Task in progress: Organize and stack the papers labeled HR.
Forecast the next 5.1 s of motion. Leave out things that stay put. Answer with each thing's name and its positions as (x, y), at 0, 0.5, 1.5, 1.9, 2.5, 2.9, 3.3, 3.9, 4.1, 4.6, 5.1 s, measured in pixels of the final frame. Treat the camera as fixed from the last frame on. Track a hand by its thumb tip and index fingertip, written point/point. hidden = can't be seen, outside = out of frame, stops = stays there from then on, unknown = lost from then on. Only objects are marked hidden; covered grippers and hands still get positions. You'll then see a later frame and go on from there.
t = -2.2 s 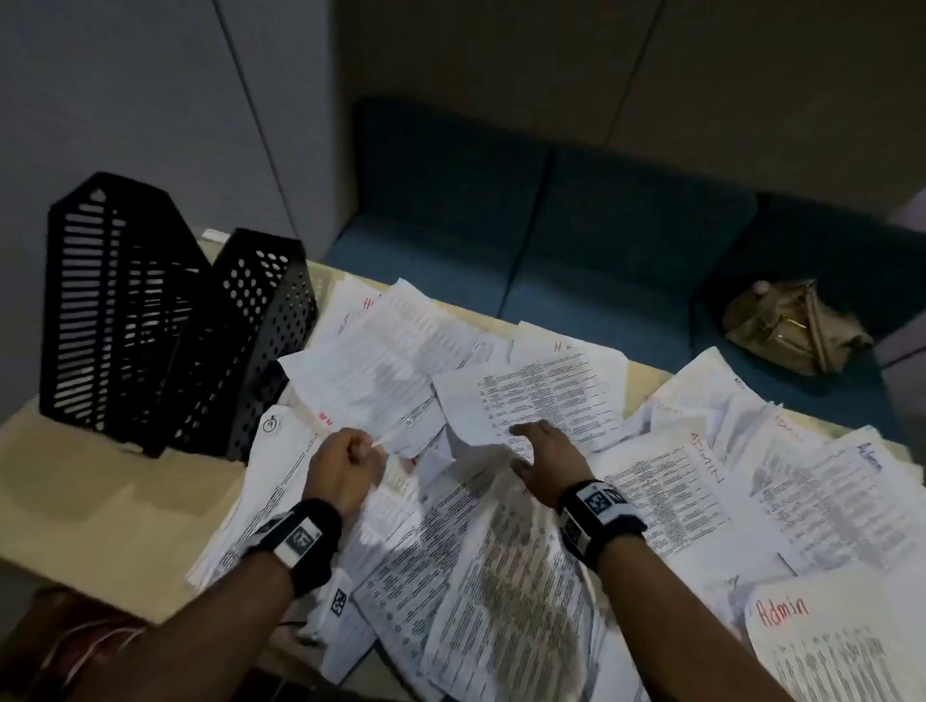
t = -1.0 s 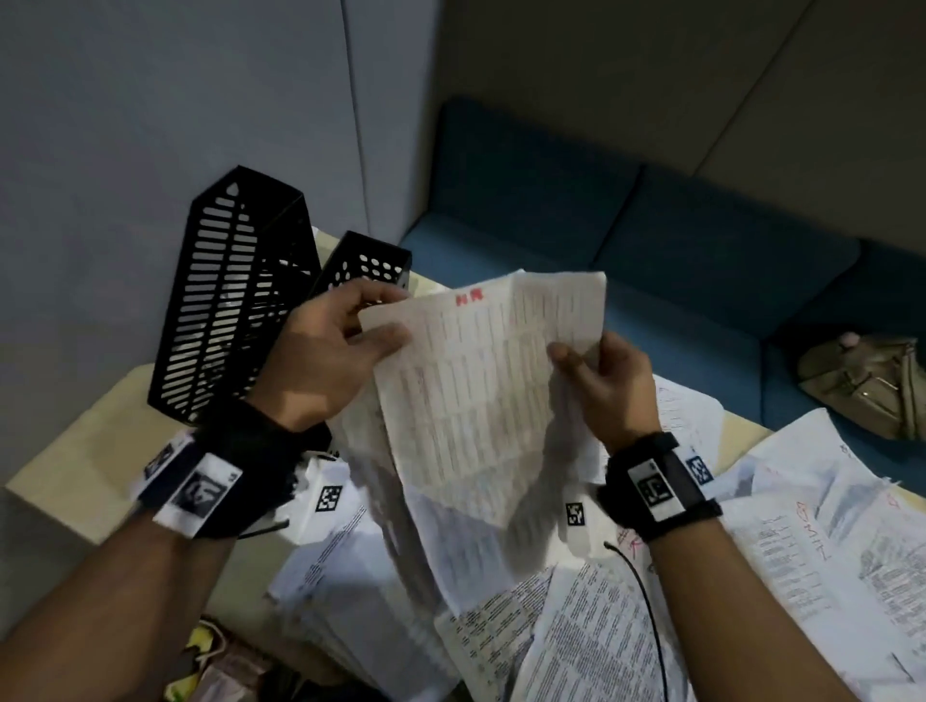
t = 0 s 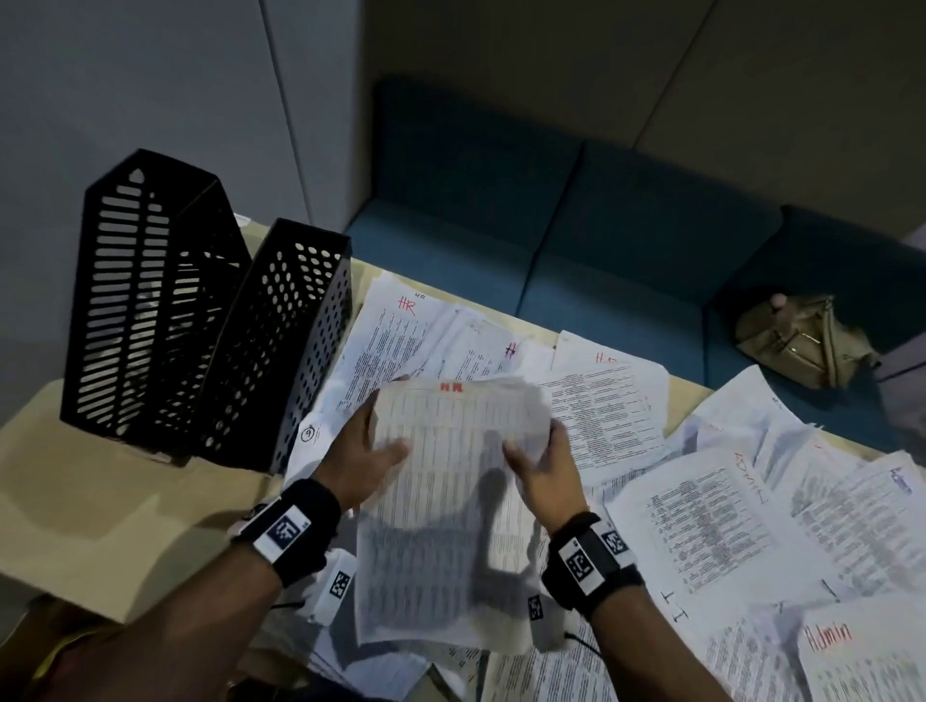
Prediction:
stack of HR papers: (451, 514) (436, 579) (363, 548) (393, 515) (418, 572) (440, 597) (438, 577) (475, 594) (470, 588) (462, 582) (463, 578)
printed sheets marked HR b: (543, 674) (543, 674) (518, 577) (573, 537) (418, 565) hidden hidden hidden hidden hidden hidden
left hand: (408, 441)/(410, 386) (427, 478)/(425, 420) (340, 487)/(347, 465) (349, 450)/(340, 465) (390, 467)/(395, 426) (438, 490)/(448, 440) (430, 489)/(444, 466) (446, 509)/(441, 463) (472, 538)/(455, 450) (434, 493)/(417, 460) (430, 491)/(418, 474)
right hand: (503, 438)/(528, 413) (499, 446)/(496, 440) (556, 490)/(547, 488) (602, 405)/(583, 409) (442, 444)/(432, 417) (453, 461)/(444, 422) (485, 475)/(483, 463) (483, 479)/(474, 477) (454, 469)/(454, 459) (514, 484)/(538, 464) (526, 491)/(526, 494)

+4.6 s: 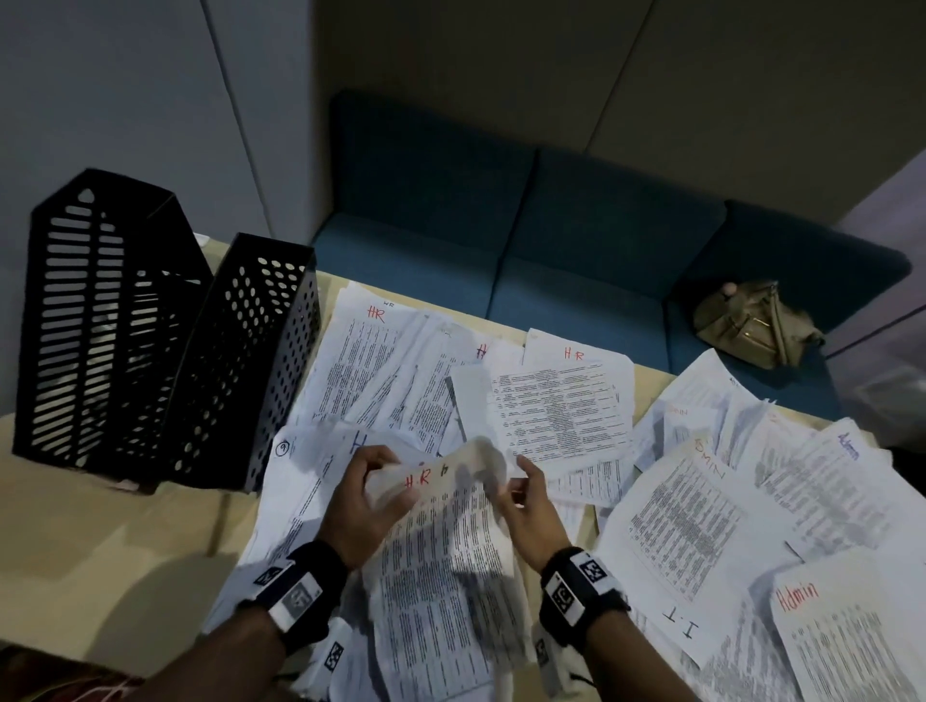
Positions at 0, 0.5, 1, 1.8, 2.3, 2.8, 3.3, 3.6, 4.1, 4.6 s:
stack of HR papers: (449, 579) (449, 575) (463, 563) (452, 583) (459, 604) (554, 551) (540, 564) (548, 562) (547, 559) (458, 558)
faintly printed sheets with bold red HR: hidden hidden hidden hidden hidden (384, 578) (380, 580) (377, 583) (435, 506) (454, 554)
left hand: (414, 493)/(395, 462) (411, 492)/(398, 477) (434, 490)/(414, 425) (422, 466)/(412, 459) (424, 496)/(405, 496) (364, 536)/(327, 491) (363, 537)/(324, 498) (346, 522)/(340, 506) (368, 455)/(363, 440) (399, 515)/(395, 482)
right hand: (493, 479)/(516, 458) (505, 483)/(505, 489) (517, 447)/(552, 408) (538, 471)/(539, 468) (514, 520)/(527, 493) (610, 523)/(614, 522) (598, 543)/(602, 533) (604, 545)/(609, 536) (575, 514)/(575, 508) (556, 490)/(530, 491)

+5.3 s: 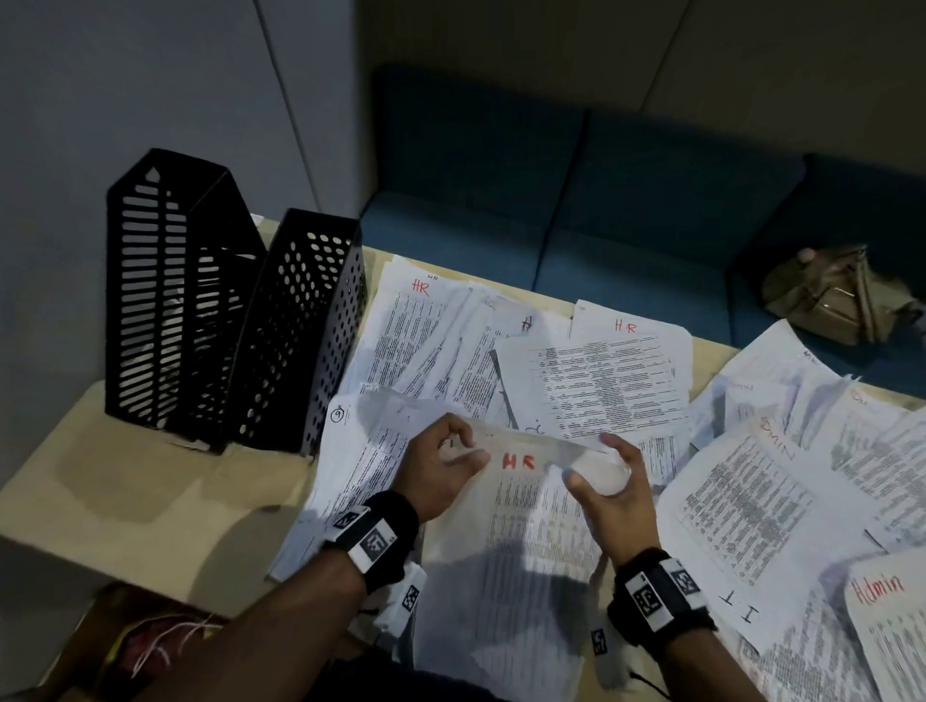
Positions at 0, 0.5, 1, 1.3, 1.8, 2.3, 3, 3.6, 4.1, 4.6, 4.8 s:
stack of HR papers: (509, 557) (578, 514) (601, 497) (643, 498) (507, 494) (498, 551) (495, 549) (548, 526) (541, 530) (549, 530) (564, 535)
printed sheets with red H.R label: hidden (410, 535) (423, 549) (422, 500) (492, 489) hidden hidden hidden hidden hidden hidden
printed sheets with red HR label: (347, 470) (347, 470) (347, 470) (347, 470) (347, 470) (347, 470) (347, 470) (405, 537) (402, 546) (401, 566) (414, 509)
left hand: (484, 452)/(467, 447) (402, 488)/(350, 435) (398, 482)/(398, 480) (378, 425)/(383, 422) (444, 411)/(440, 398) (476, 461)/(461, 415) (448, 459)/(439, 434) (390, 486)/(353, 472) (395, 494)/(375, 501) (409, 482)/(393, 458) (381, 428)/(375, 433)
right hand: (562, 474)/(596, 439) (627, 494)/(630, 500) (658, 482)/(659, 487) (700, 488)/(699, 485) (591, 471)/(578, 462) (578, 443)/(598, 420) (551, 481)/(567, 462) (609, 479)/(612, 464) (608, 486)/(609, 462) (611, 483)/(621, 466) (631, 492)/(632, 469)

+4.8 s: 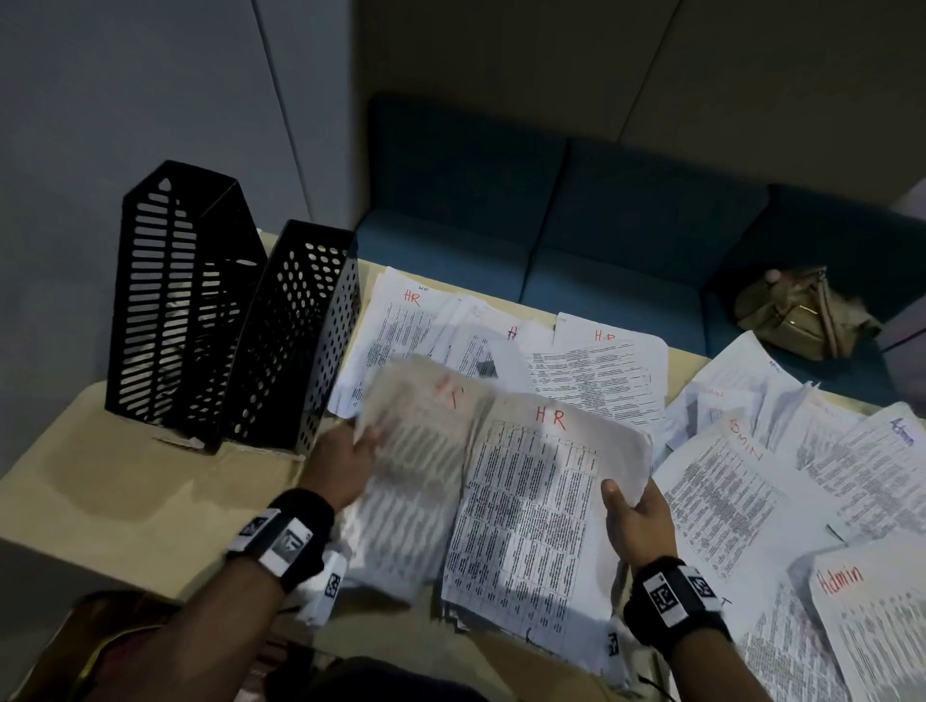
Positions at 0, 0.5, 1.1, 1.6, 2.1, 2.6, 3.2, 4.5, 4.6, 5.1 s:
stack of HR papers: (547, 528) (558, 539) (478, 523) (478, 544) (469, 549) (466, 551) (412, 525) stops
printed sheets with red HR label: (409, 475) (484, 463) hidden hidden hidden hidden hidden hidden hidden hidden
printed sheets with blue H.R. label: (586, 379) (586, 379) (586, 379) (586, 379) (586, 379) (586, 379) (550, 388) (581, 400) (581, 398) (603, 348)
left hand: (374, 425)/(368, 431) (421, 409)/(406, 386) (442, 471)/(444, 450) (460, 447)/(466, 426) (444, 450)/(449, 415) (444, 465)/(429, 423) (362, 462)/(355, 452) (376, 475)/(363, 463) (378, 475)/(364, 463) (365, 460)/(360, 459)
right hand: (608, 484)/(611, 465) (575, 467)/(574, 454) (565, 441)/(574, 423) (535, 433)/(551, 403) (542, 441)/(535, 433) (546, 453)/(530, 449) (506, 463)/(488, 454) (615, 440)/(643, 433) (608, 446)/(647, 432) (653, 370)/(652, 372)

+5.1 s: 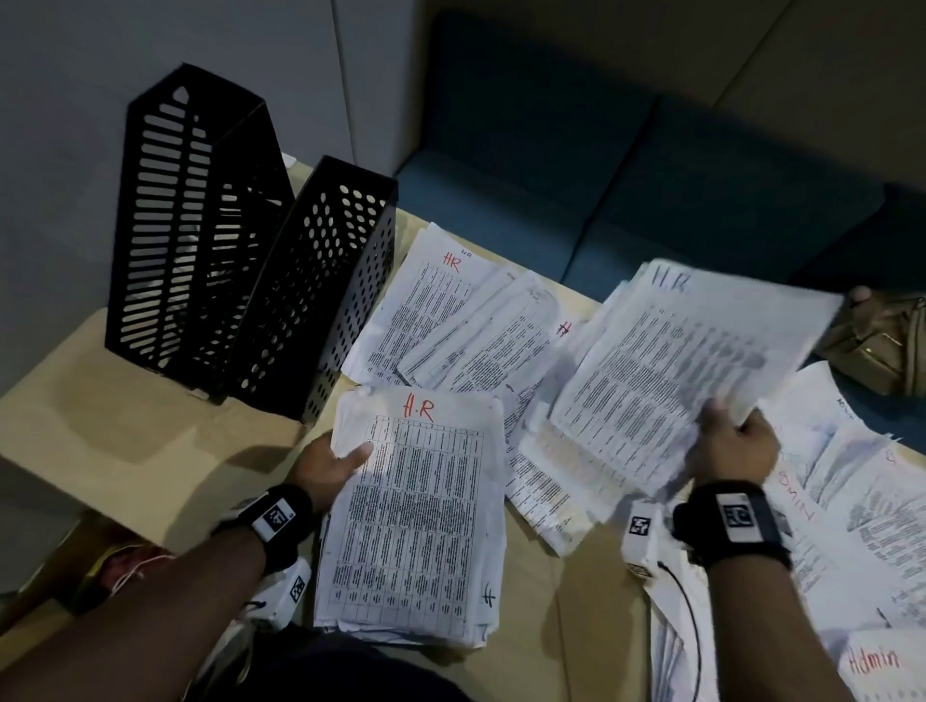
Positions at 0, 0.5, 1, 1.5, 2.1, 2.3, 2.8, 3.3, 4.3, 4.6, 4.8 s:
stack of HR papers: (412, 518) (422, 550) (449, 525) (437, 533) (437, 533) (437, 526) (432, 524) (437, 538) (433, 532) (433, 527) (439, 535)
printed sheets with blue H.R. label: (673, 379) (466, 483) (457, 512) hidden hidden hidden hidden hidden hidden hidden hidden
printed sheets with red H-R label: (547, 499) (547, 499) (547, 499) (547, 499) (547, 499) (547, 499) (547, 499) (591, 396) (686, 309) (582, 365) (527, 407)
left hand: (374, 440)/(369, 436) (364, 413)/(353, 409) (403, 453)/(382, 430) (418, 422)/(423, 377) (424, 409)/(421, 405) (401, 411)/(396, 404) (403, 399)/(413, 390) (413, 444)/(400, 422) (408, 431)/(409, 417) (411, 421)/(402, 409) (411, 404)/(394, 406)
right hand: (716, 400)/(713, 400) (519, 479)/(526, 478) (529, 412)/(589, 382) (493, 436)/(514, 405) (500, 395)/(502, 396) (504, 392)/(526, 378) (510, 397)/(538, 377) (533, 413)/(538, 412) (718, 360)/(725, 366) (624, 394)/(631, 394) (555, 448)/(568, 461)

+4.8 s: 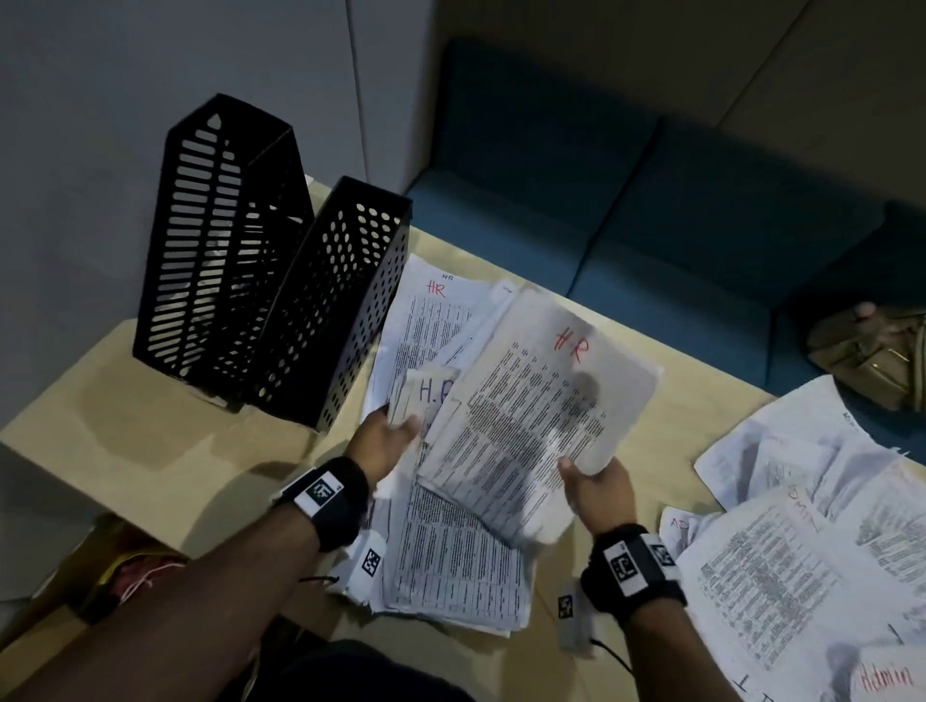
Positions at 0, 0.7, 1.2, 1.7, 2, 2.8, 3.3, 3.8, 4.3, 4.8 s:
stack of HR papers: (449, 543) (474, 509) (474, 521) (468, 535) (466, 534) (461, 542) (460, 543) stops
printed sheets with red H-R label: (535, 417) (494, 473) (490, 500) hidden hidden hidden hidden hidden hidden hidden
left hand: (422, 414)/(405, 416) (409, 398)/(404, 412) (449, 455)/(437, 442) (438, 439)/(455, 394) (433, 434)/(461, 389) (437, 423)/(440, 402) (453, 426)/(470, 387) (453, 412)/(458, 411) (440, 410)/(450, 402) (434, 463)/(431, 446)
right hand: (562, 458)/(576, 471) (538, 497)/(554, 502) (548, 441)/(574, 440) (550, 443)/(580, 396) (544, 431)/(555, 411) (553, 454)/(559, 430) (545, 439)/(545, 418) (542, 442)/(544, 424) (532, 452)/(529, 430) (562, 428)/(520, 466)

